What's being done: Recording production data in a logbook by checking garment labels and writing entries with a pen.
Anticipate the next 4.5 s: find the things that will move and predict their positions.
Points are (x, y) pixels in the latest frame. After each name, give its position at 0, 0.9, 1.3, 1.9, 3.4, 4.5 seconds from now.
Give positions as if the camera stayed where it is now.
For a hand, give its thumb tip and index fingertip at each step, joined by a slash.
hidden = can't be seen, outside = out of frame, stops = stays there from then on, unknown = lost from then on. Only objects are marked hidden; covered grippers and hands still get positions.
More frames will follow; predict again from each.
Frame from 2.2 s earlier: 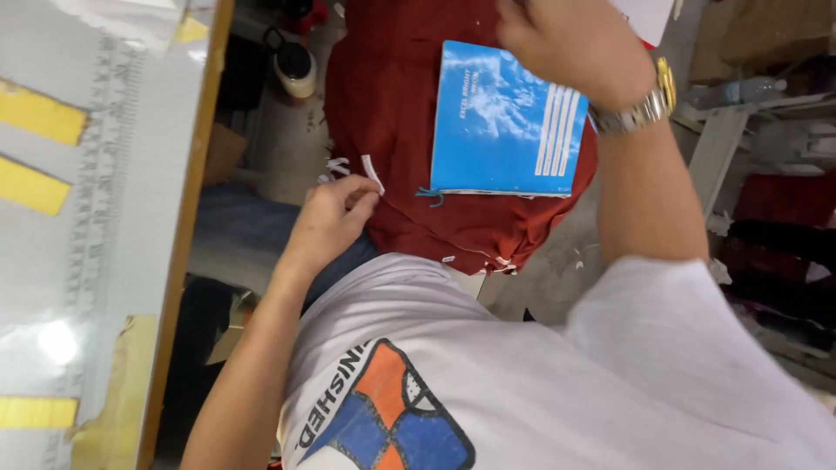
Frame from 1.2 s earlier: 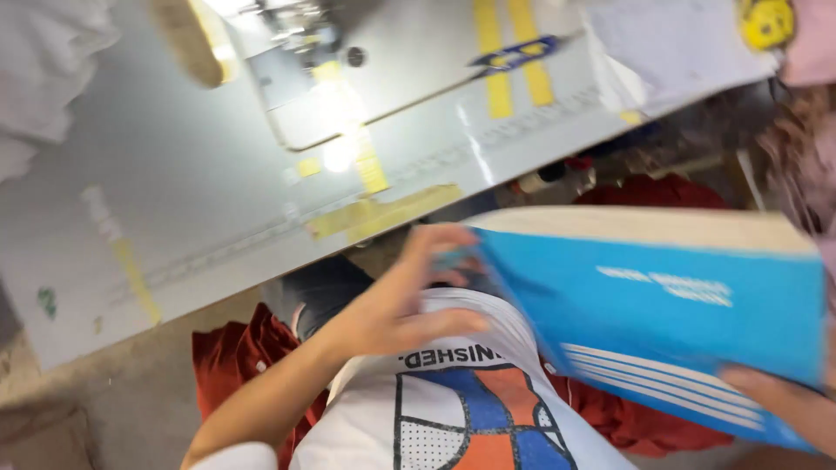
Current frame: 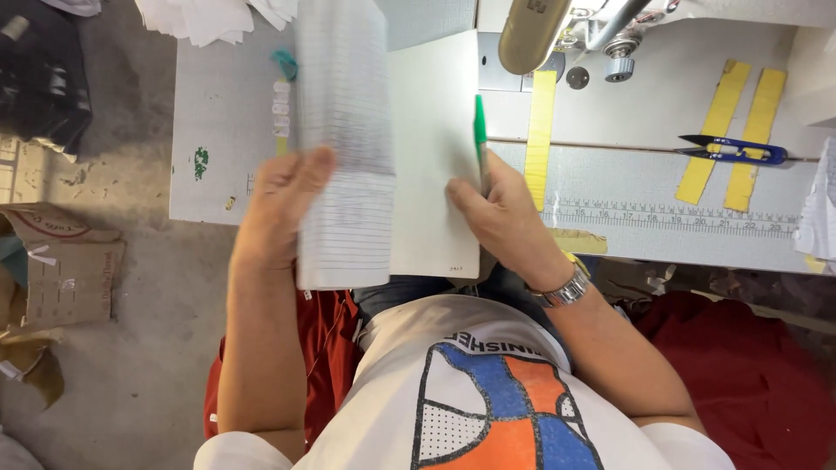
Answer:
blue-covered lined logbook: (389, 157) (422, 166) (414, 167) (425, 163) (397, 170) (392, 172)
clear pen with green cap: (481, 146) (534, 141) (538, 137) (548, 142) (601, 143) (697, 172)
left hand: (328, 139)/(350, 184) (347, 144)/(362, 183) (345, 132)/(349, 177) (339, 136)/(353, 172) (235, 162)/(240, 159) (268, 181)/(251, 196)
right hand: (460, 182)/(455, 164) (501, 159)/(482, 202) (499, 163)/(493, 188) (495, 167)/(486, 176) (546, 181)/(545, 174) (625, 172)/(608, 179)

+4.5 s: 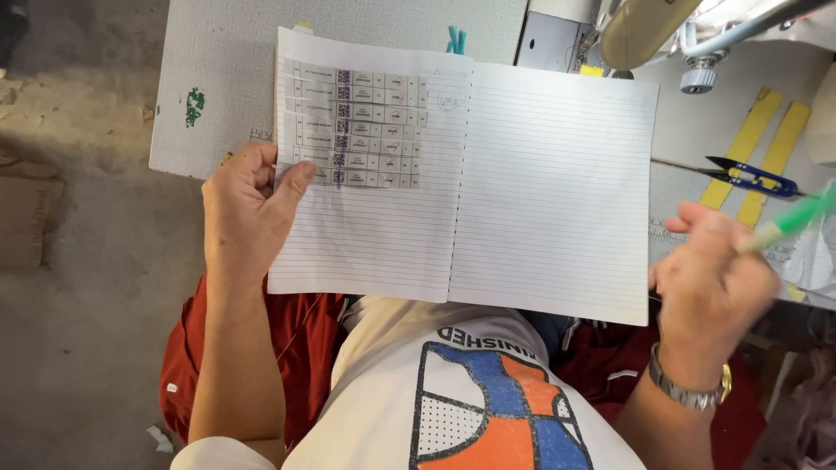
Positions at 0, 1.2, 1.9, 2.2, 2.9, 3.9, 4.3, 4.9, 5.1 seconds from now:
blue-covered lined logbook: (460, 180) (454, 149) (418, 150) (411, 144) (416, 146) stops
clear pen with green cap: (771, 232) (463, 193) (442, 247) (438, 255) (452, 253) (448, 253) (450, 252) stops
left hand: (311, 165)/(290, 180) (295, 190)/(273, 207) (349, 201)/(278, 201) (348, 198)/(283, 200) stops
right hand: (697, 219)/(669, 218) (432, 172)/(404, 151) (393, 205)/(408, 205) (403, 200)/(422, 221) (417, 197)/(445, 228) (418, 194)/(439, 219) (418, 196)/(439, 220) (430, 194)/(450, 221) (424, 192)/(446, 218)

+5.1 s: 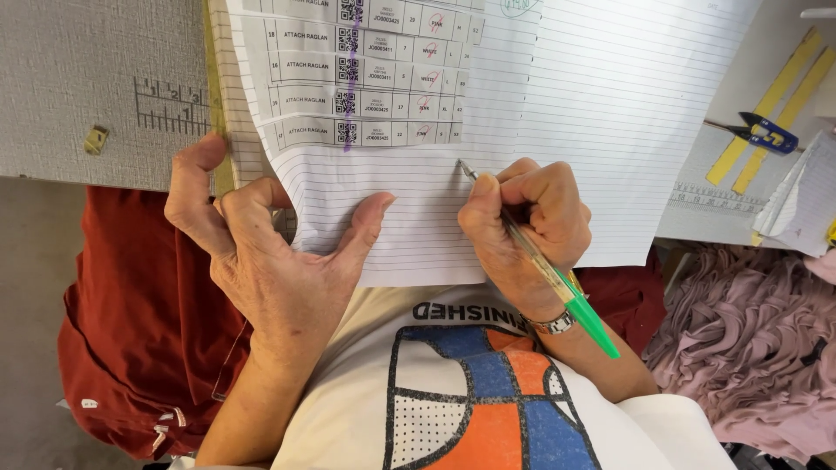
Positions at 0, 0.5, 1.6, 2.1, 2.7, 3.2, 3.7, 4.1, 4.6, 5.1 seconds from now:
blue-covered lined logbook: (496, 120) (501, 124) (508, 117) (501, 114) (500, 114) (504, 114) (506, 115) (507, 117) (511, 121) (522, 125)
clear pen with green cap: (538, 258) (557, 257) (583, 262) (546, 252) (546, 250) (547, 250) (553, 252) (550, 253) (566, 255) (568, 254)
left hand: (390, 198)/(276, 196) (389, 201)/(271, 197) (467, 193)/(464, 185) (442, 200)/(436, 228) (435, 202)/(435, 231) (450, 186)/(438, 222) (449, 186)/(442, 214) (450, 183)/(441, 213) (458, 182)/(449, 204) (384, 215)/(366, 193)
right hand: (484, 175)/(515, 211) (496, 179)/(524, 210) (501, 187)/(517, 187) (484, 171)/(517, 206) (487, 173)/(516, 208) (491, 168)/(520, 204) (490, 171)/(522, 207) (496, 169)/(524, 204) (511, 169)/(532, 212) (516, 170)/(540, 212)

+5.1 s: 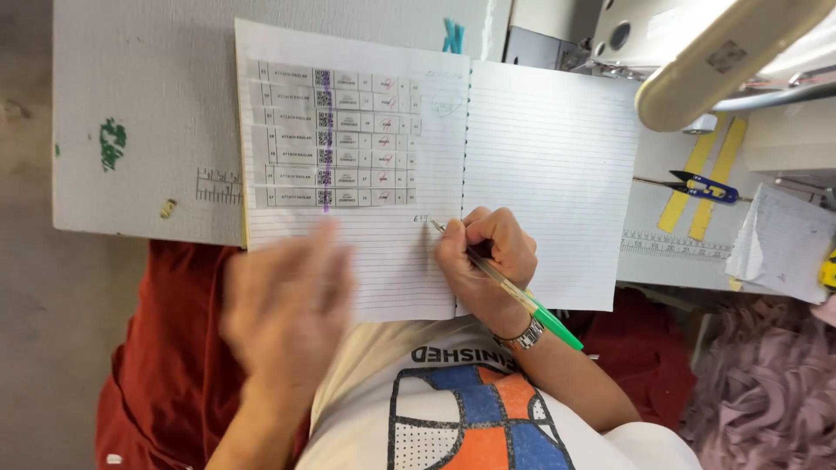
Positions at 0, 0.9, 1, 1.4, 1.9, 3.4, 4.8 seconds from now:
blue-covered lined logbook: (462, 185) (462, 185) (462, 185) (462, 185) (453, 185) (481, 203) (426, 194)
clear pen with green cap: (507, 286) (523, 271) (524, 265) (527, 257) (513, 252) (581, 275) (658, 282)
left hand: (347, 254)/(331, 235) (430, 460)/(414, 461) (436, 432)/(430, 438) (290, 341)/(270, 372) (297, 322)/(272, 297) (393, 356)/(425, 333) (562, 215)/(607, 159)
right hand: (458, 220)/(479, 251) (469, 213)/(488, 242) (473, 211)/(486, 235) (468, 201)/(482, 226) (457, 199)/(469, 222) (531, 225)/(506, 204) (615, 233)/(584, 213)

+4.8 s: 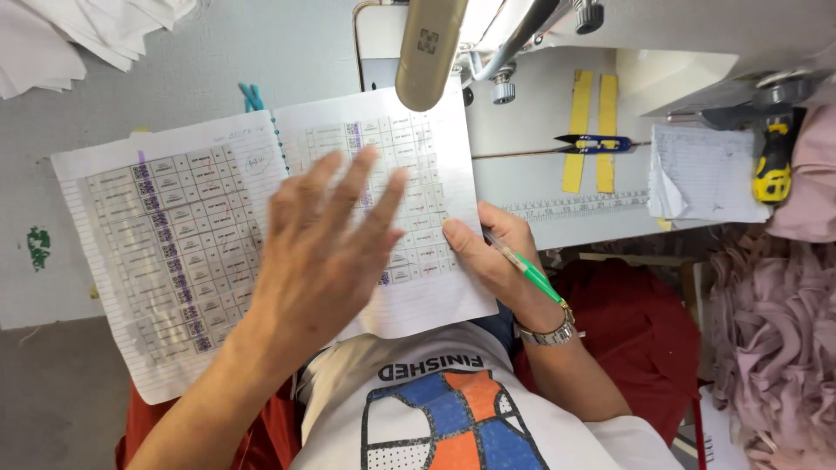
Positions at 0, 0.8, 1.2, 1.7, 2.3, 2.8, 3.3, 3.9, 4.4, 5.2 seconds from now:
blue-covered lined logbook: (303, 235) (305, 232) (278, 243) (265, 238) (301, 229) (317, 224) stops
clear pen with green cap: (512, 258) (512, 259) (476, 325) (378, 278) (322, 330) (319, 334) (314, 326) (321, 327) (322, 326) (328, 330)
left hand: (388, 225)/(386, 168) (403, 209)/(428, 183) (434, 258)/(349, 198) (61, 274)/(70, 272) (264, 274)/(47, 250) (256, 272)/(88, 247) (255, 278)/(87, 244) stops
right hand: (448, 226)/(436, 213) (443, 224)/(442, 231) (399, 283)/(399, 281) (326, 243)/(308, 221) (274, 295)/(278, 291) (271, 287)/(292, 304) (269, 281)/(297, 303) (277, 280)/(299, 297) (277, 279)/(300, 299) (281, 277)/(307, 297)

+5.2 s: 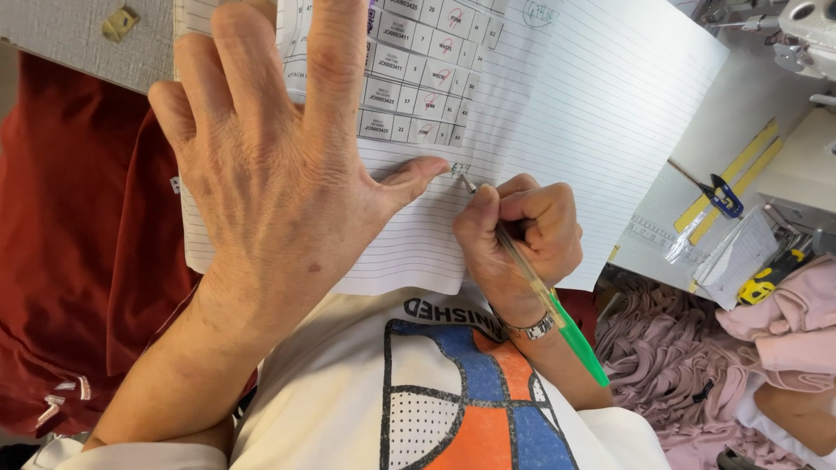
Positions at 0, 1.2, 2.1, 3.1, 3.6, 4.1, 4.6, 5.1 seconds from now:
blue-covered lined logbook: (503, 128) (637, 231) (550, 152) (527, 183) (501, 150) (477, 120) (441, 99) (450, 111)
clear pen with green cap: (536, 281) (700, 299) (681, 258) (575, 375) (624, 283) (622, 270) (599, 255) (508, 258)
left hand: (444, 162)/outside (754, 183)/outside (308, 120)/outside (426, 346)/(372, 251) (414, 286)/(414, 284) (377, 303)/(363, 322) (343, 234)/(336, 235) (359, 243)/(338, 208)
right hand: (488, 179)/(509, 223) (741, 225)/(683, 176) (661, 202)/(698, 169) (531, 297)/(616, 176) (652, 213)/(623, 125) (602, 191)/(591, 158) (535, 178)/(540, 174) (430, 176)/(457, 187)

